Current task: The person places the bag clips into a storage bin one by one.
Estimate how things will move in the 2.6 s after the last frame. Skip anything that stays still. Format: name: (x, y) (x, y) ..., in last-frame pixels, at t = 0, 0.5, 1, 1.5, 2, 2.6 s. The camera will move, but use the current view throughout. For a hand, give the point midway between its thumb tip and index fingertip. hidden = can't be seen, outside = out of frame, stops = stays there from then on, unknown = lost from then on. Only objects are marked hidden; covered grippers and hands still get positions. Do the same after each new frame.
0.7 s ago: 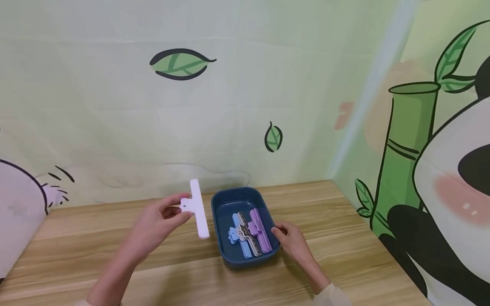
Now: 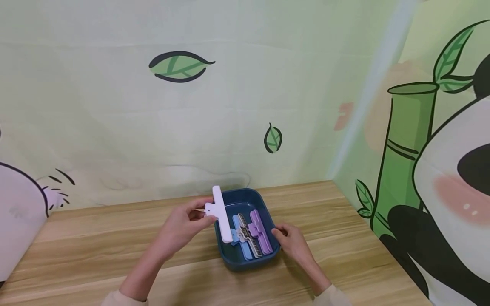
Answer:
white bag clip: (220, 213) (227, 213) (228, 218) (228, 227) (227, 232) hidden
left hand: (215, 205) (221, 203) (224, 206) (225, 214) (225, 219) unknown

